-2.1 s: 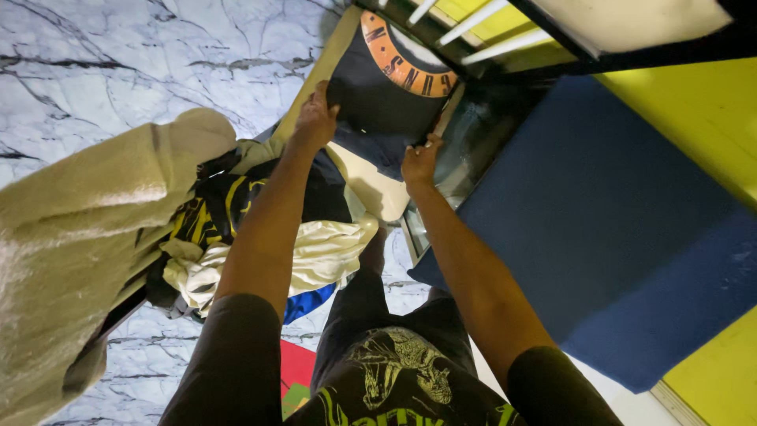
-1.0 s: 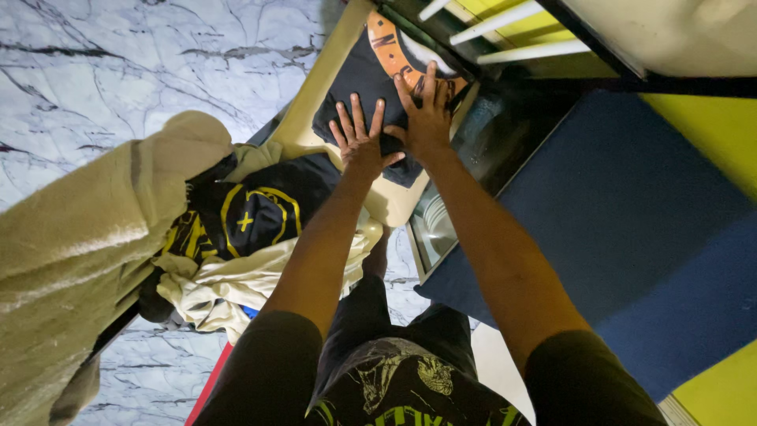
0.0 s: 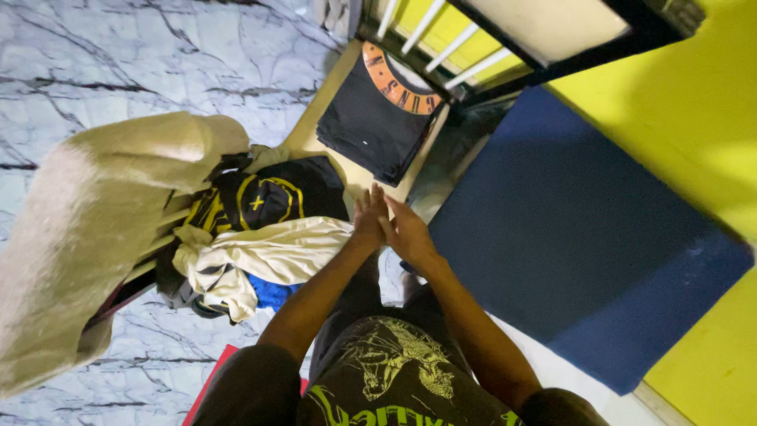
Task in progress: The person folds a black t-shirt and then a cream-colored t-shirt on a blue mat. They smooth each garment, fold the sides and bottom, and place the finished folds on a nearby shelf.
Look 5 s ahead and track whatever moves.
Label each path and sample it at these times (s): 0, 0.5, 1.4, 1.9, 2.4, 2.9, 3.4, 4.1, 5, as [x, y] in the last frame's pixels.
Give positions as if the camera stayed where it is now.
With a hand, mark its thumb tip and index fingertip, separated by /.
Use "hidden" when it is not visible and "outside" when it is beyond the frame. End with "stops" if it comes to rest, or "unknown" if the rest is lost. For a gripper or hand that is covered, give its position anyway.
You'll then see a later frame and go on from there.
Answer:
cream adidas t-shirt: [270, 252] [270, 252] [270, 252] [270, 252] [270, 252] [388, 280] [489, 319] [647, 337] [711, 341]
left hand: [395, 221]/[380, 187] [427, 256]/[422, 244] [463, 296]/[457, 286] [418, 280]/[417, 270] [353, 265]/[362, 261] [361, 263]/[361, 260] [473, 290]/[478, 276] [545, 312]/[517, 263] [526, 248]/[510, 241]
right hand: [383, 221]/[387, 197] [434, 247]/[429, 231] [472, 281]/[461, 263] [451, 282]/[442, 266] [427, 281]/[416, 266] [424, 276]/[412, 243] [444, 258]/[438, 225] [565, 258]/[543, 242] [663, 300]/[648, 284]

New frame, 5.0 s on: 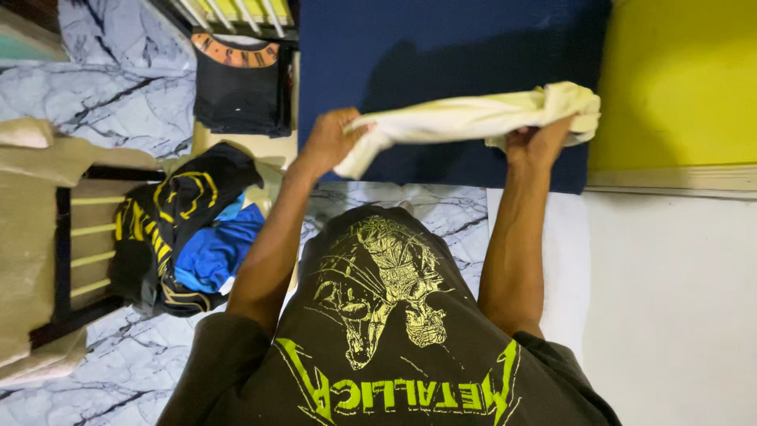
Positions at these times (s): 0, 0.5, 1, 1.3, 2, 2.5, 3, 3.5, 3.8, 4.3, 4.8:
cream adidas t-shirt: [467, 118] [426, 105] [400, 111] [402, 115] [431, 97] [416, 116] [414, 125] [420, 123] [422, 134] [404, 131] outside
left hand: [371, 127]/[361, 128] [388, 142]/[372, 93] [335, 129]/[318, 100] [335, 132]/[325, 116] [351, 139]/[330, 128] [362, 165]/[349, 141] [350, 152]/[348, 141] [358, 157]/[356, 141] [333, 120]/[330, 115] [342, 108]/[336, 86] [303, 19]/outside
right hand: [573, 105]/[552, 96] [460, 109]/[458, 123] [442, 115]/[447, 131] [454, 93]/[464, 97] [549, 41]/[542, 45] [452, 128]/[474, 105] [458, 125]/[466, 122] [543, 97]/[532, 93] [541, 77]/[538, 78] [476, 128]/[485, 119] outside

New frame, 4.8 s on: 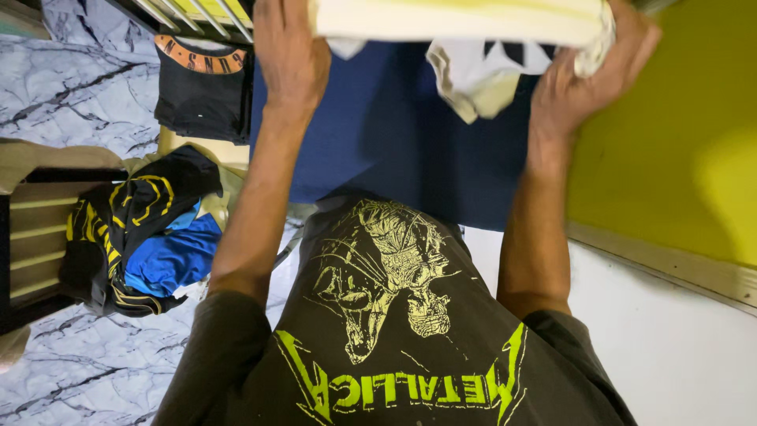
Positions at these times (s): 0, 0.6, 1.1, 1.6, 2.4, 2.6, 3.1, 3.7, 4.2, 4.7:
cream adidas t-shirt: [461, 30] [393, 107] [395, 112] [404, 115] [400, 112] [404, 99] [436, 67] [396, 104] [396, 106] [402, 110]
left hand: [310, 33]/outside [312, 178]/[313, 163] [345, 188]/[337, 170] [329, 173]/[320, 177] [302, 146]/[303, 141] [297, 104]/[300, 99] [264, 57]/[241, 48] [278, 148]/[258, 150] [274, 165]/[259, 161] [264, 157]/[265, 158]
right hand: [581, 33]/[605, 12] [439, 203]/[441, 178] [477, 159]/[488, 162] [521, 172]/[533, 190] [546, 140]/[539, 137] [572, 85]/[555, 78] [649, 136]/[637, 108] [496, 200]/[491, 204] [516, 216]/[512, 227] [533, 196]/[537, 196]

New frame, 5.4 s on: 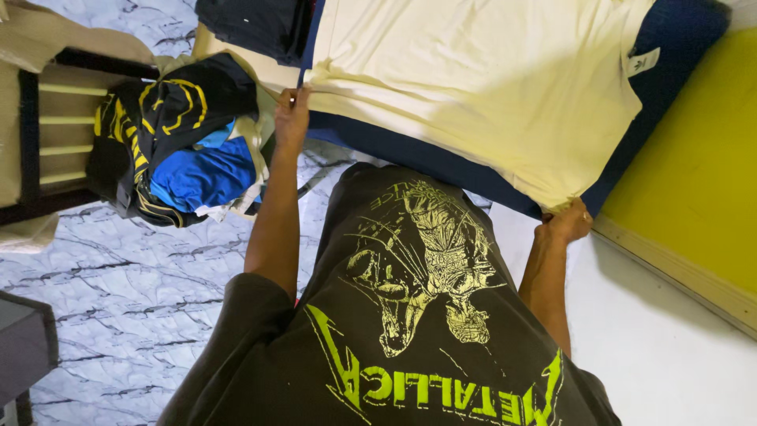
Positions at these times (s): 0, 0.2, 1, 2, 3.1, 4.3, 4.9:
cream adidas t-shirt: [473, 73] [470, 77] [464, 93] [462, 88] [476, 85] [479, 82] [482, 81]
left hand: [300, 89]/[304, 99] [299, 90]/[300, 97] [309, 131]/[304, 132] [314, 120]/[293, 116] [325, 121]/[303, 118] [335, 58]/[324, 47] [328, 33]/[319, 30]
right hand: [576, 196]/[572, 198] [576, 200]/[572, 200] [545, 199]/[557, 204] [464, 175]/[481, 155] [416, 165]/[420, 154] [414, 173]/[426, 162] [417, 172]/[428, 165]

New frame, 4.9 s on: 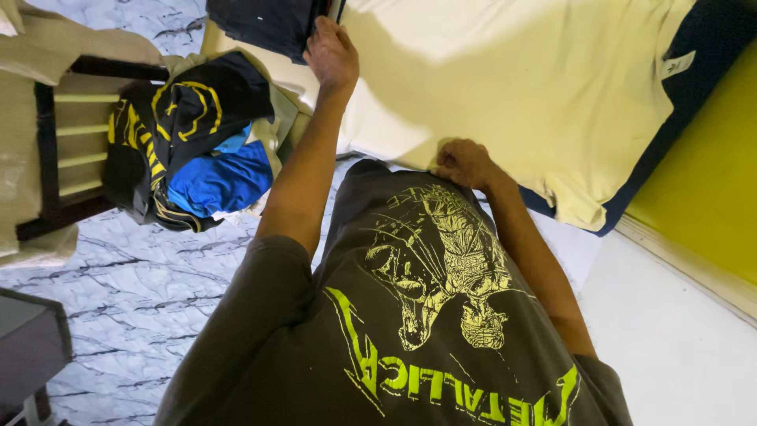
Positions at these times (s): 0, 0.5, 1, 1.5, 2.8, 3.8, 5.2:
cream adidas t-shirt: [503, 80] [503, 85] [507, 86] [512, 86] [483, 92] [510, 96] [516, 67]
left hand: [344, 30]/[336, 27] [351, 43]/[332, 30] [352, 97]/[308, 79] [374, 165]/[381, 114] [338, 139]/[322, 145] [332, 149]/[331, 127] [332, 94]/[317, 68]
right hand: [433, 173]/[444, 166] [437, 162]/[443, 160] [436, 158]/[444, 161] [436, 159]/[446, 162] [567, 193]/[573, 202] [649, 183]/[653, 173] [654, 141]/[652, 144]

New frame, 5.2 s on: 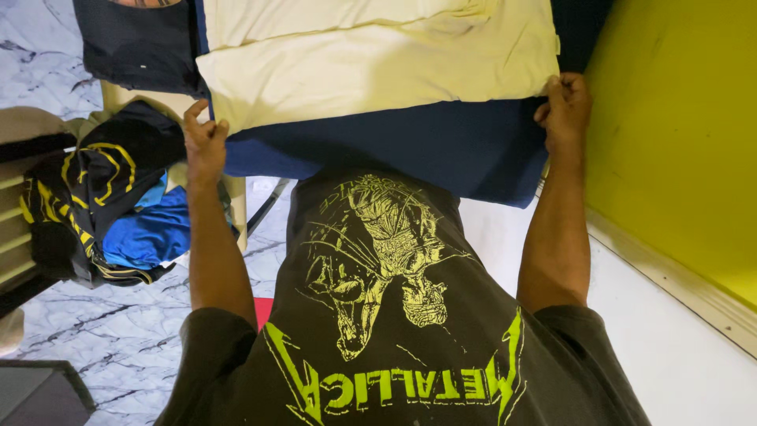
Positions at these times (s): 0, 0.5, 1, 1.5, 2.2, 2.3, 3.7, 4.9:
cream adidas t-shirt: [381, 50] [377, 75] [375, 101] [378, 106] [378, 106] [378, 106] [360, 59] [358, 55]
left hand: [227, 122]/[203, 101] [210, 132]/[189, 121] [236, 159]/[207, 143] [319, 153]/[271, 122] [311, 155]/[246, 122] [310, 156]/[250, 122] [383, 110]/[380, 97] [405, 92]/[398, 89]
right hand: [554, 82]/[554, 85] [568, 128]/[568, 145] [521, 163]/[539, 162] [388, 168]/[408, 131] [428, 170]/[457, 143] [406, 175]/[421, 142] [500, 61]/[511, 45] [471, 139]/[470, 132]

